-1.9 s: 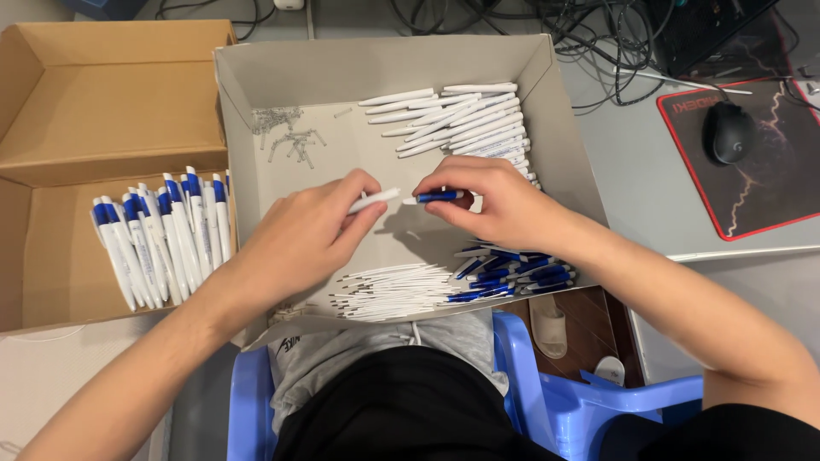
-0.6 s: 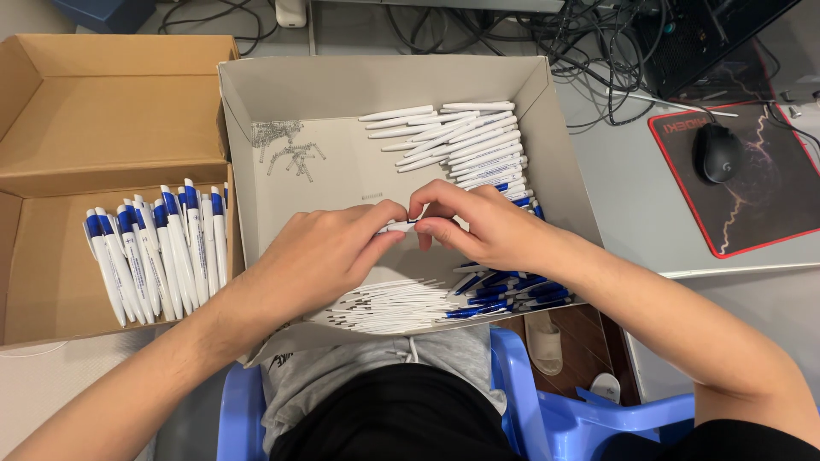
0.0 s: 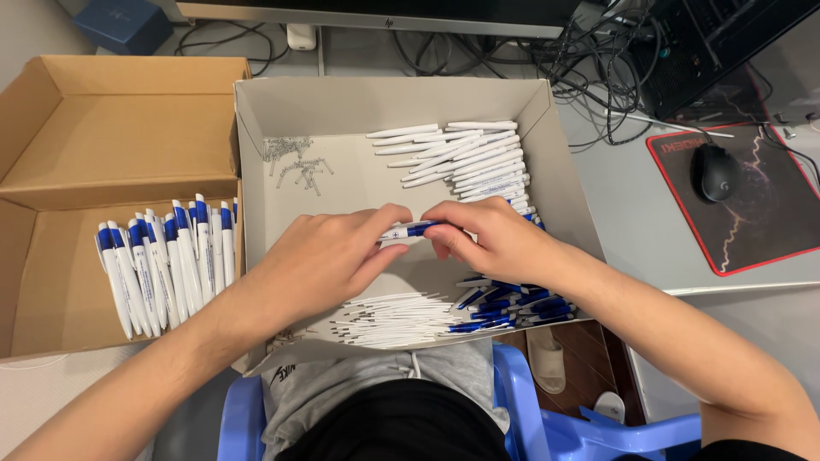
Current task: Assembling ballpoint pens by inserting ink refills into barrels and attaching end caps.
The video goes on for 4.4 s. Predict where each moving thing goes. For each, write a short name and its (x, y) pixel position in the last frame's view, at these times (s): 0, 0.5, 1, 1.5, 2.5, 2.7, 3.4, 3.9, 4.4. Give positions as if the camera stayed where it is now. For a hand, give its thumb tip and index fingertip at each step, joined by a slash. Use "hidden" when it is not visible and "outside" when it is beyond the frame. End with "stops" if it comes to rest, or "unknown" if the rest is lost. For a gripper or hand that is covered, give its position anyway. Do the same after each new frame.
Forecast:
white pen barrel: (388, 234) (390, 236) (398, 244) stops
blue pen cap with white clip: (420, 229) (418, 232) (419, 241) (419, 244) (417, 245) (423, 242) stops
left hand: (395, 249)/(398, 229) (391, 242)/(388, 241) (400, 252)/(405, 239) (399, 263)/(403, 243) (399, 253)/(398, 249) stops
right hand: (431, 227)/(424, 237) (428, 242)/(416, 222) (431, 231)/(425, 242) (429, 242)/(429, 246) (431, 236)/(438, 250) (428, 247)/(425, 241) (428, 252)/(432, 247) (425, 256)/(426, 245) (422, 260)/(425, 244)

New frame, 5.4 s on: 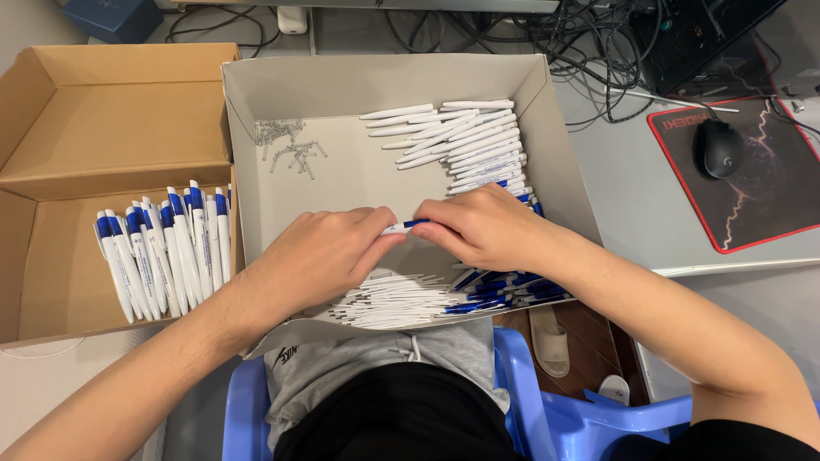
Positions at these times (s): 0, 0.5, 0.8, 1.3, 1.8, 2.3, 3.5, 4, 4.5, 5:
white pen barrel: (391, 229) (392, 227) (285, 152) (156, 262) (185, 280) hidden hidden hidden hidden hidden
blue pen cap with white clip: (415, 224) (413, 224) (319, 132) (153, 209) hidden hidden hidden hidden hidden hidden
thin white ink refill: hidden hidden hidden hidden hidden hidden (400, 256) (398, 220) stops
left hand: (391, 240)/(385, 233) (382, 235)/(393, 233) (295, 170)/(293, 161) (166, 243)/(142, 227) (202, 245)/(163, 238) (350, 249)/(352, 243) (347, 242)/(343, 239) (334, 227)/(340, 229) (335, 220)/(342, 217) (347, 222)/(351, 221)
right hand: (418, 227)/(426, 230) (423, 221)/(432, 231) (435, 200)/(438, 213) (434, 231)/(445, 238) (438, 250)/(445, 255) (422, 272)/(422, 269) (440, 255)/(430, 253) (441, 224)/(440, 228) (445, 213)/(441, 221) (438, 220)/(433, 225)

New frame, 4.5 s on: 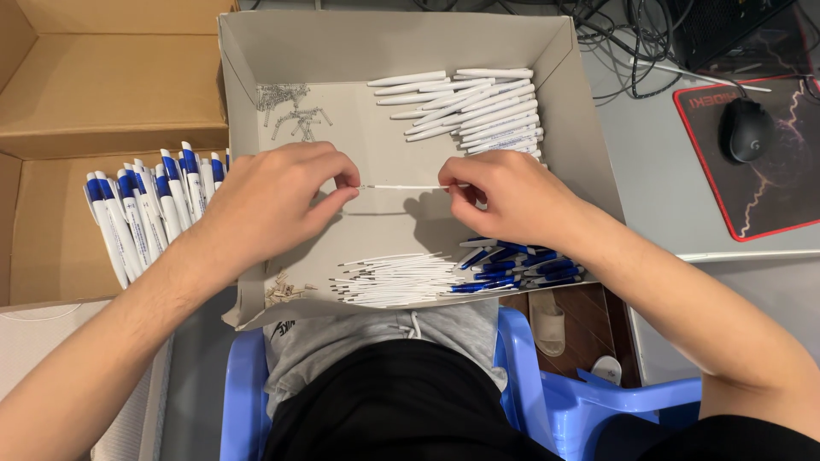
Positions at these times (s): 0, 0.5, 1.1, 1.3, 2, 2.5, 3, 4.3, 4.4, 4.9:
thin white ink refill: (407, 187) (407, 194) (417, 203) (417, 205) (424, 187) (418, 207) (415, 212) (426, 183) (424, 188) hidden
small metal spring: (357, 188) (370, 193) (394, 202) (401, 204) (415, 184) (407, 205) (404, 210) (412, 188) hidden hidden
left hand: (341, 191)/(348, 188) (353, 194)/(358, 193) (375, 202)/(380, 215) (385, 204)/(392, 220) (409, 198)/(415, 110) (408, 91)/(408, 95) (433, 99)/(431, 103) (345, 214)/(348, 202) (346, 215)/(349, 205) (354, 224)/(365, 209)
right hand: (458, 188)/(453, 197) (450, 195)/(445, 201) (435, 201)/(422, 206) (434, 201)/(421, 209) (462, 198)/(433, 200) (437, 213)/(444, 215) (436, 217)/(449, 219) (455, 174)/(443, 175) (453, 176)/(440, 178) (451, 198)/(413, 171)

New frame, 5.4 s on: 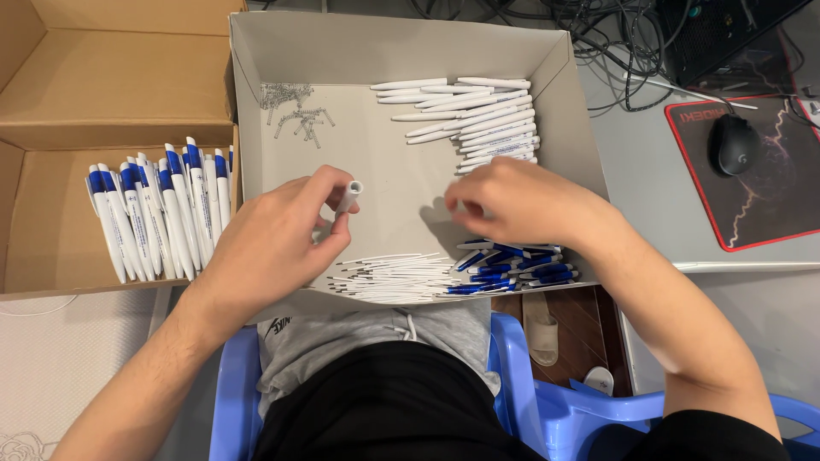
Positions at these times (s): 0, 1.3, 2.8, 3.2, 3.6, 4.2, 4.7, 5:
white pen barrel: (346, 202) (321, 183) (246, 185) (229, 174) (329, 152) (377, 174) (383, 179) (385, 183)
blue pen cap with white clip: hidden (425, 215) (312, 186) (302, 175) (379, 185) (404, 205) stops
left hand: (339, 226)/(344, 198) (356, 215)/(320, 208) (313, 203)/(262, 200) (301, 194)/(251, 196) (378, 203)/(352, 180) (396, 218)/(369, 206) (398, 219)/(373, 209) (396, 222)/(366, 213)
right hand: (468, 214)/(458, 217) (427, 220)/(433, 216) (305, 275)/(302, 283) (311, 257)/(308, 259) (433, 167)/(439, 160) (425, 195)/(412, 191) (415, 209)/(408, 200) (413, 217)/(406, 204)

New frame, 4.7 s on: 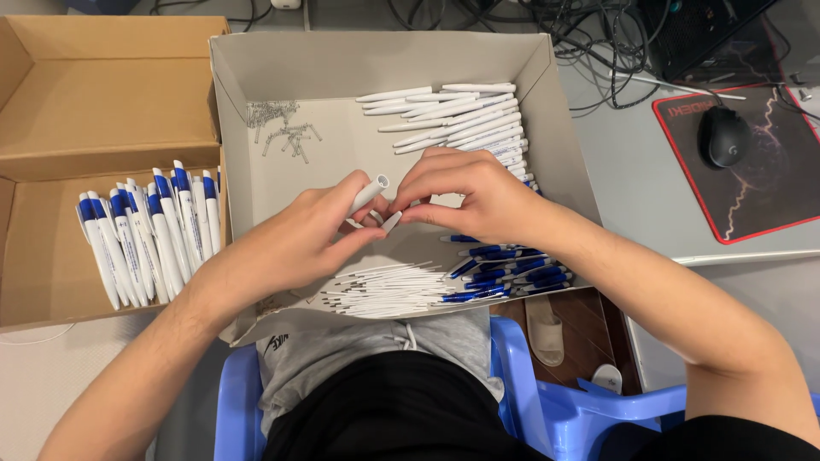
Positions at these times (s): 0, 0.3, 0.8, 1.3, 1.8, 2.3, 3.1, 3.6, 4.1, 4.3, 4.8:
white pen barrel: (366, 195) (369, 199) (365, 196) (358, 184) (366, 192) (367, 197) (371, 210) (381, 216) (370, 208) (375, 219) (380, 230)
blue pen cap with white clip: (391, 223) (390, 224) (392, 222) (423, 190) (431, 183) (422, 192) (418, 202) (408, 215) (412, 205) (420, 211) (406, 225)
left hand: (384, 234)/(358, 224) (383, 236)/(351, 229) (382, 228)/(357, 226) (376, 203)/(351, 205) (369, 199)/(371, 192) (372, 205)/(371, 197) (370, 223)/(372, 205) (394, 236)/(390, 215) (383, 216)/(377, 207) (386, 234)/(388, 205) (383, 244)/(387, 217)
right hand: (400, 223)/(392, 214) (398, 231)/(390, 219) (399, 231)/(387, 211) (425, 204)/(416, 190) (426, 187)/(408, 173) (422, 199)/(401, 180) (411, 216)/(399, 192) (411, 209)/(408, 206) (422, 220)/(402, 197) (423, 225)/(405, 203) (418, 228)/(400, 210)

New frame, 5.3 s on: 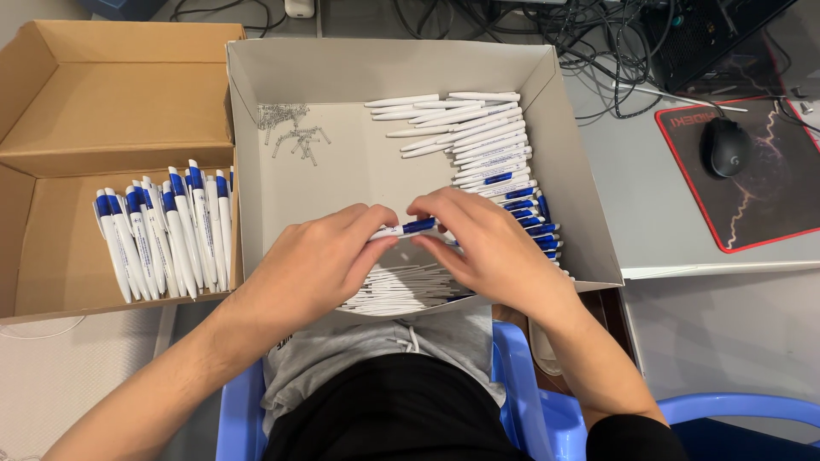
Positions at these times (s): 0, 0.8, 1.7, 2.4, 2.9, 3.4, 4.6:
left hand: (388, 242)/(390, 225) (387, 243)/(392, 234) (390, 242)/(397, 235) (389, 242)/(394, 230) (391, 242)/(397, 233) (394, 249)/(406, 233) (391, 248)/(395, 236)
right hand: (415, 239)/(414, 216) (421, 237)/(408, 222) (422, 234)/(413, 224) (422, 235)/(413, 224) (420, 240)/(410, 221) (420, 232)/(425, 241) (423, 237)/(419, 234)

